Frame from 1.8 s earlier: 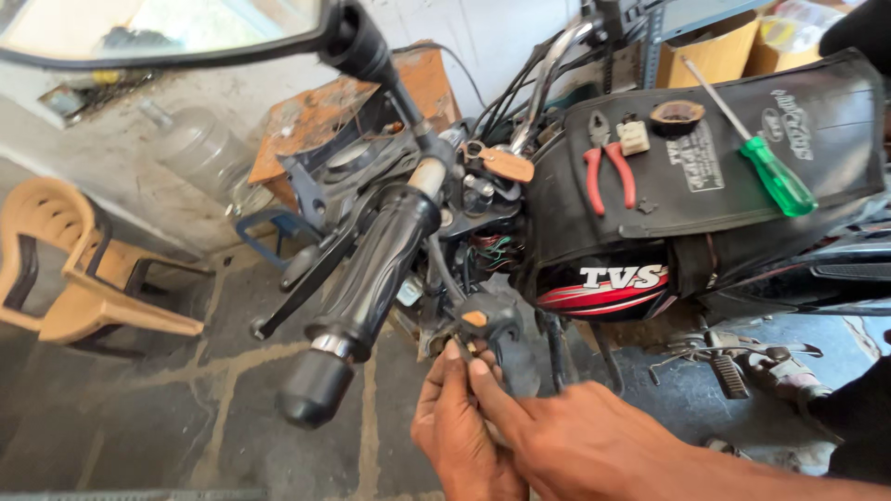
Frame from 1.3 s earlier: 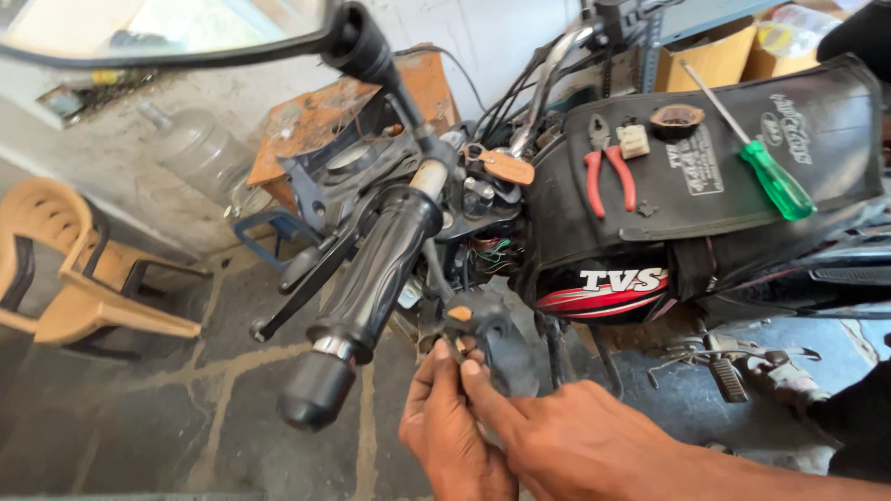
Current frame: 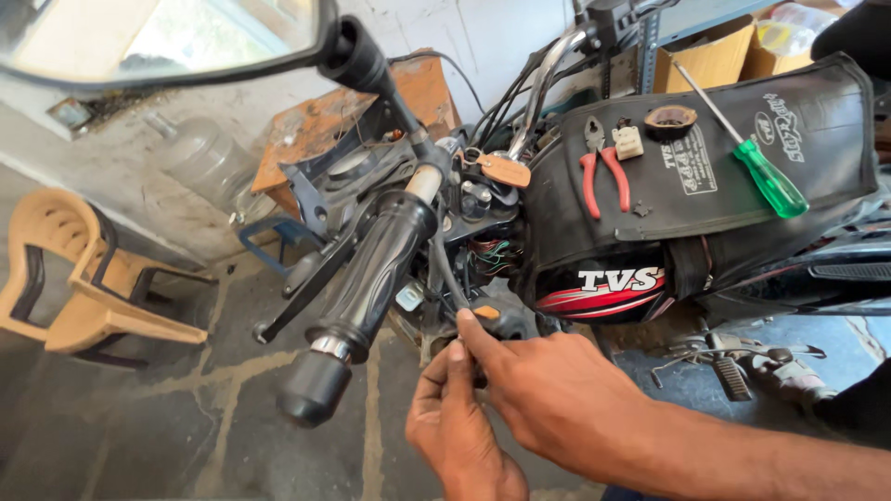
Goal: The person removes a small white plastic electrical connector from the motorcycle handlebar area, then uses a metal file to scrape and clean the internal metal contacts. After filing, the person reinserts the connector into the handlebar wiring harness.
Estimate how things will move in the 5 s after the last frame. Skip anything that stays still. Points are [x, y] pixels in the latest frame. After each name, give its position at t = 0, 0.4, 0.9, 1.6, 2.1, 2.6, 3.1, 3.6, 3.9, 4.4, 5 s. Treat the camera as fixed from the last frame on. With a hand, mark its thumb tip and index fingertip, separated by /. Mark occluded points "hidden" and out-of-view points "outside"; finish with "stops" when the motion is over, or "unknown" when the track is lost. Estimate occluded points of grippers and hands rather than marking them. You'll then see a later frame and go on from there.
small white plastic connector: hidden [452, 342] [460, 339] [452, 337] [458, 338] [470, 329] [460, 334] [455, 338] [452, 340] [447, 343] [442, 323]
flat metal file: [451, 309] [455, 352] [486, 273] [449, 323] [451, 344] [464, 336] [460, 349] [432, 329] [419, 333] [435, 353] [412, 328]
black switch housing with orange button: [498, 317] [479, 314] [483, 309] [489, 310] [490, 317] [496, 300] [491, 307] [503, 317] [495, 319] [478, 314] [481, 327]
left hand: [452, 348]/[458, 349] [445, 347]/[452, 347] [449, 343]/[458, 337] [446, 344]/[455, 337] [446, 349]/[463, 344] [457, 338]/[471, 337] [448, 344]/[465, 339] [447, 358]/[462, 348] [440, 359]/[454, 352] [435, 359]/[448, 352] [431, 356]/[444, 351]
right hand: [503, 422]/[468, 329] [514, 428]/[474, 339] [527, 325]/[512, 281] [538, 404]/[500, 337] [547, 432]/[488, 353] [543, 420]/[488, 338] [549, 433]/[487, 347] [530, 424]/[476, 347] [526, 427]/[463, 348] [522, 430]/[457, 353] [498, 412]/[447, 342]

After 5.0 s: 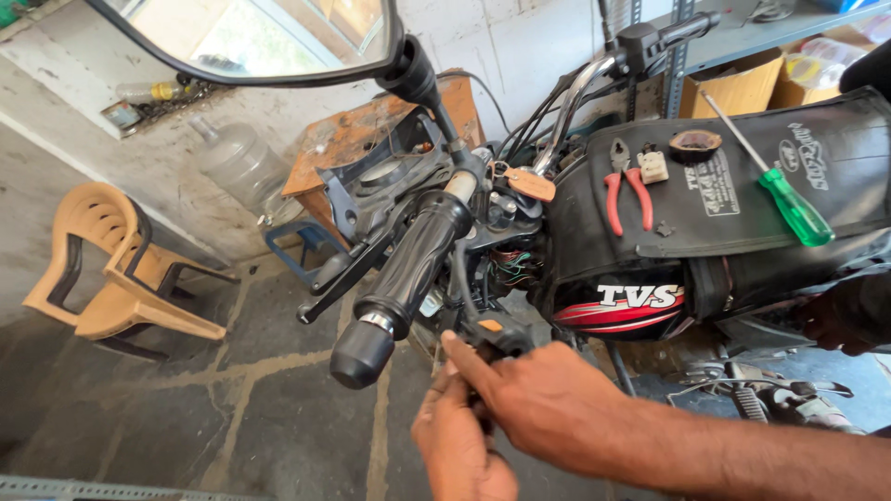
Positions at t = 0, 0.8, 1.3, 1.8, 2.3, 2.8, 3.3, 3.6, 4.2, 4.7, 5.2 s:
small white plastic connector: [465, 325] [461, 294] [485, 287] [498, 285] [507, 271] [504, 261] stops
flat metal file: [436, 328] [463, 308] [481, 249] [515, 284] [520, 287] [493, 230] [497, 220] [490, 220] [498, 246] [493, 237] [561, 240]
black switch housing with orange button: [501, 333] [498, 261] [525, 259] [532, 244] [537, 236] [541, 235] [550, 243] [547, 237] [550, 238] [543, 242] [527, 220]
left hand: [451, 358]/[464, 355] [452, 307]/[474, 292] [477, 296]/[489, 286] [483, 289]/[497, 282] [494, 272]/[507, 269] [502, 269]/[513, 264] [500, 278]/[514, 272] [497, 274]/[506, 270] [499, 271]/[511, 267] [496, 276]/[507, 272] [487, 261]/[506, 263]
right hand: [517, 414]/[470, 344] [527, 384]/[479, 293] [541, 362]/[501, 267] [579, 381]/[546, 284] [579, 375]/[545, 297] [568, 357]/[537, 266] [559, 355]/[536, 263] [558, 356]/[528, 265] [562, 362]/[527, 258] [550, 350]/[522, 252] [580, 315]/[575, 233]

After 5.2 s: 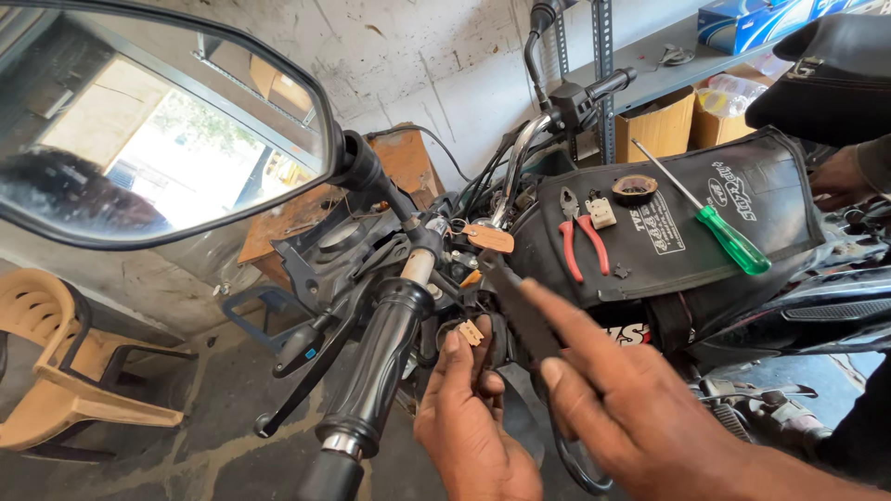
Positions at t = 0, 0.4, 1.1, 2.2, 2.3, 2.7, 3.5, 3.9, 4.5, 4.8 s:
flat metal file: [521, 309] [493, 346] [611, 256] [489, 296] [496, 317] [493, 306] [498, 318] [495, 315] [499, 319] [507, 304]
black switch housing with orange button: [486, 288] [503, 285] [508, 297] [493, 281] [494, 286] [495, 274] [495, 282] stops
left hand: [452, 336]/[472, 333] [468, 335]/[477, 329] [480, 345]/[476, 326] [483, 349]/[471, 330] [483, 347]/[470, 329] [487, 337]/[470, 322] [478, 335]/[464, 320] [479, 334]/[465, 321] [479, 338]/[464, 322] [491, 344]/[466, 328]
right hand: [550, 386]/[533, 300] [562, 451]/[534, 358] [578, 257]/[570, 240] [491, 322]/[473, 296] [495, 316]/[476, 292] [495, 319]/[478, 288] [491, 324]/[473, 302] [487, 321]/[475, 301] [487, 323]/[480, 301] [498, 320]/[486, 291]

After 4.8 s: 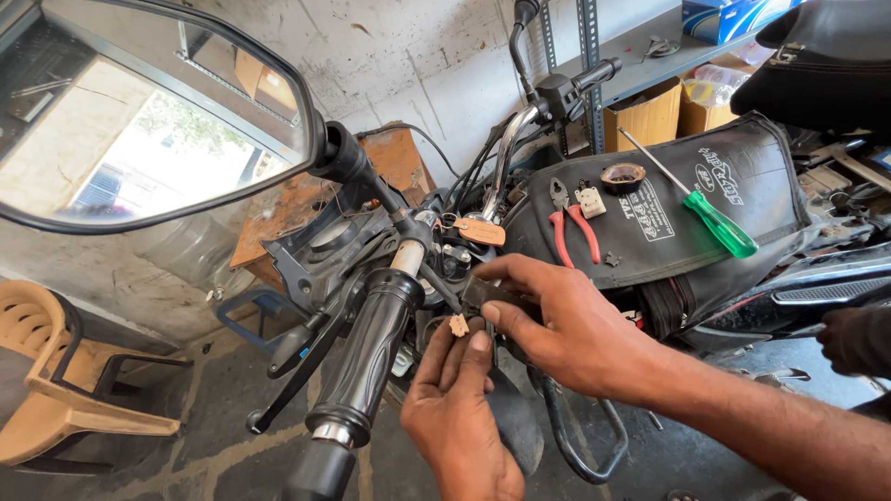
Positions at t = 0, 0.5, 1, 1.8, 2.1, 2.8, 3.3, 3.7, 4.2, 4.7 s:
small white plastic connector: [458, 326] [472, 361] [473, 326] [464, 303] [462, 306] [464, 311] [464, 299] [474, 292] [478, 282] [476, 281]
flat metal file: [494, 296] [489, 331] [503, 322] [490, 294] [488, 296] [496, 299] [493, 289] [509, 283] [513, 273] [509, 268]
black switch housing with orange button: [486, 278] [493, 282] [499, 285] [483, 257] [481, 259] [483, 258] [478, 251] [484, 242] [489, 232] [483, 234]
left hand: [481, 338]/[455, 324] [493, 364]/[478, 351] [475, 338]/[475, 323] [479, 315]/[462, 297] [476, 314]/[463, 296] [476, 314]/[464, 299] [474, 307]/[465, 293] [486, 302]/[483, 286] [489, 292]/[482, 274] [487, 285]/[478, 273]
right hand: [485, 312]/[473, 285] [500, 341]/[484, 315] [523, 341]/[498, 298] [500, 314]/[484, 276] [497, 312]/[480, 275] [495, 308]/[477, 279] [499, 309]/[486, 268] [510, 297]/[501, 263] [514, 286]/[508, 257] [510, 283]/[505, 253]

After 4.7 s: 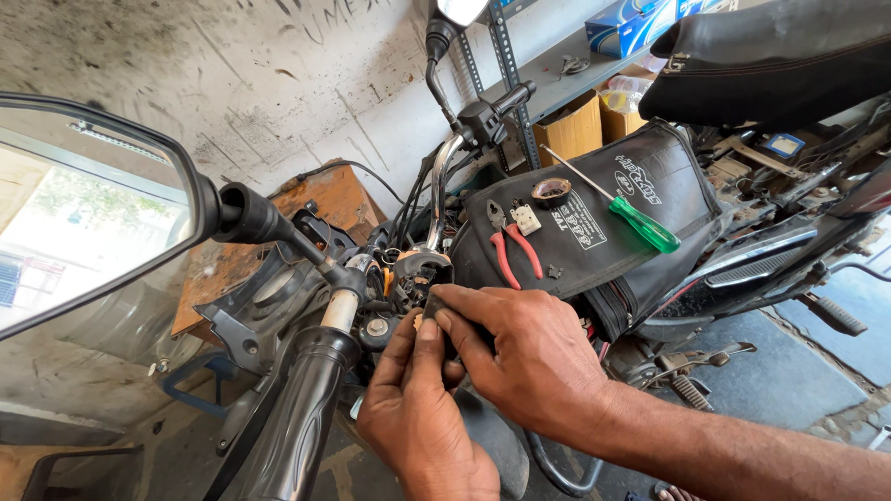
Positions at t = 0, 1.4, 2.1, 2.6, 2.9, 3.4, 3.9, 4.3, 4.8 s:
small white plastic connector: [419, 321] [420, 320] [421, 348] [413, 316] [428, 309] [435, 299] [422, 285] stops
flat metal file: [444, 306] [445, 316] [437, 351] [426, 310] [444, 295] [452, 275] [449, 259] [441, 252] [445, 262]
black switch housing with orange button: [419, 273] [417, 273] [421, 299] [412, 270] [415, 264] [428, 253] [416, 244] stops
left hand: [429, 324]/[421, 312] [431, 331]/[426, 315] [433, 353]/[433, 330] [423, 322]/[425, 308] [440, 312]/[432, 298] [449, 300]/[432, 291] [440, 285]/[418, 279] stops
right hand: [445, 322]/[439, 291] [452, 329]/[435, 293] [445, 369]/[422, 327] [445, 335]/[422, 288] [459, 309]/[428, 278] [479, 287]/[436, 261] [460, 268]/[426, 243] [453, 259]/[431, 239] [458, 272]/[430, 252]

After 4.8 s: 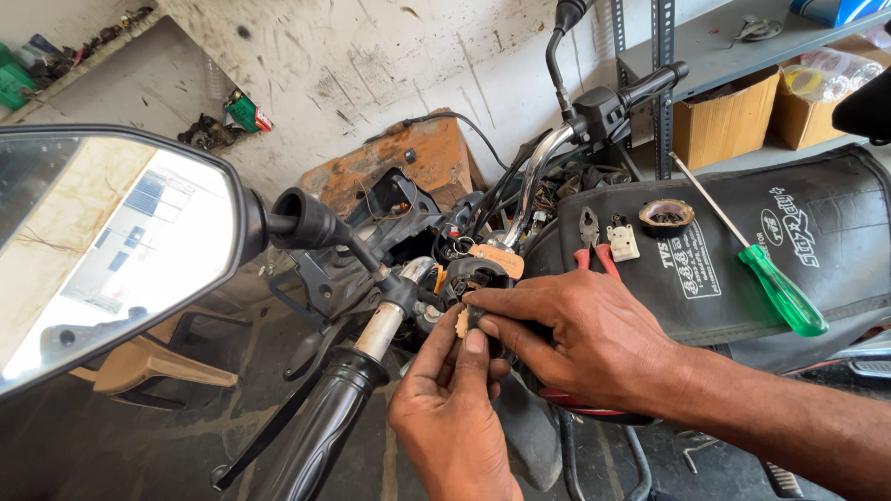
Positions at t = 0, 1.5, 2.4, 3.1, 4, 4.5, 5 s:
flat metal file: [487, 316] [479, 319] [486, 317] [482, 321] [443, 311] [441, 310] [448, 316]
black switch housing with orange button: [472, 278] [466, 281] [470, 278] [475, 281] [456, 283] [457, 290] [461, 289]
left hand: [477, 328]/[463, 309] [476, 336]/[459, 310] [479, 333]/[469, 317] [457, 329]/[465, 329] [445, 337]/[460, 336] [449, 346]/[459, 344] [451, 345]/[462, 342]
right hand: [498, 335]/[474, 297] [488, 334]/[466, 302] [493, 330]/[477, 301] [513, 362]/[505, 317] [513, 421]/[473, 333] [508, 416]/[478, 341] [518, 424]/[482, 344]

